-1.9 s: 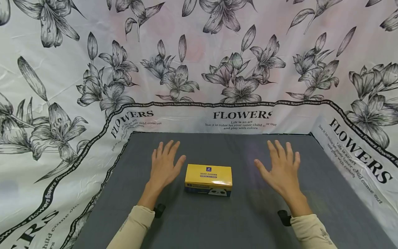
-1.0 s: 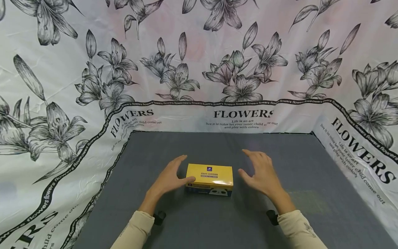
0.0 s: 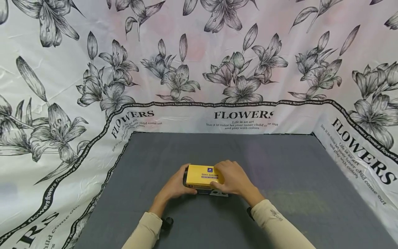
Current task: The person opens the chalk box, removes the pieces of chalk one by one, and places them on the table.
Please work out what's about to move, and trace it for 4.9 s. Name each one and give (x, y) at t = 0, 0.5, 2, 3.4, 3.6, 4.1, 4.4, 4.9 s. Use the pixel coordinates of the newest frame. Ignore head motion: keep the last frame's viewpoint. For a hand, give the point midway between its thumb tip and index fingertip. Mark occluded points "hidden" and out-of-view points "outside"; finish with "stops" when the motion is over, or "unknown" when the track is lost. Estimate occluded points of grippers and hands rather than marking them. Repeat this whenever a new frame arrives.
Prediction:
right hand: (215, 176) (215, 178) (218, 176) (228, 167) (232, 167) (231, 165) (232, 163) (233, 162)

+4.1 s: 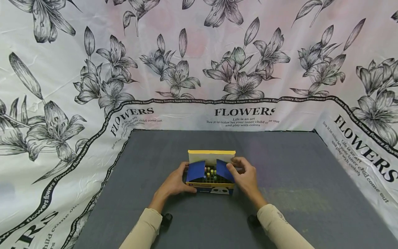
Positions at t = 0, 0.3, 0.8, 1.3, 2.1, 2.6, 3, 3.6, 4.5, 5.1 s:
left hand: (198, 176) (198, 176) (199, 176) (198, 177) (201, 169) (204, 167) (199, 162) (188, 164) (188, 174) (191, 174)
right hand: (232, 163) (232, 161) (234, 160) (232, 159) (223, 167) (225, 164) (235, 161) (244, 165) (242, 172) (239, 173)

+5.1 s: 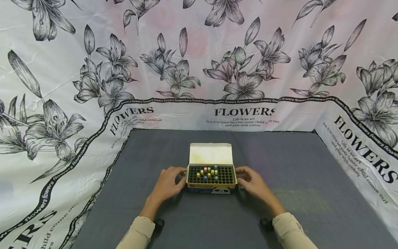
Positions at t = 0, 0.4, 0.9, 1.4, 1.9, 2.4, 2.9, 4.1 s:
green chalk stick: (216, 178) (216, 178) (216, 178) (216, 178) (216, 178) (216, 178) (216, 177) (223, 171)
left hand: (190, 174) (191, 174) (190, 171) (198, 168) stops
right hand: (238, 173) (238, 173) (245, 168) (239, 163) (224, 170) (219, 176) (218, 177) (229, 162)

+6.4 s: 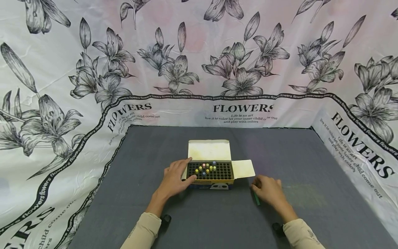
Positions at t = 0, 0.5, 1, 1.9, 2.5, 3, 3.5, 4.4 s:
pale yellow chalk stick: (215, 168) (215, 168) (215, 168) (214, 168) (214, 165) (215, 164) (219, 162) (242, 161)
right hand: (254, 185) (259, 177) (242, 165) (217, 169) (217, 165) (217, 163) (224, 158) (247, 155)

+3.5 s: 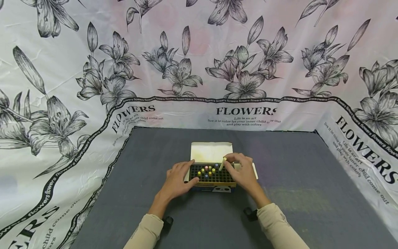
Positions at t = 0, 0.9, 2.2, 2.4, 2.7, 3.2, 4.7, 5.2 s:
pale yellow chalk stick: (222, 165) (245, 164) (267, 197) stops
right hand: (227, 160) (250, 158) (266, 187) (265, 189) (266, 190) (267, 187) (218, 170) (216, 171)

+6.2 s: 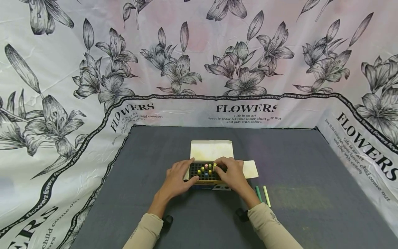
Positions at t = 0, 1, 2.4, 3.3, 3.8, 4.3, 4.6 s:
yellow chalk stick: (215, 166) (230, 163) (274, 191) (274, 197) stops
right hand: (217, 166) (236, 157) (273, 181) (273, 186) (265, 168) (243, 162) (231, 164)

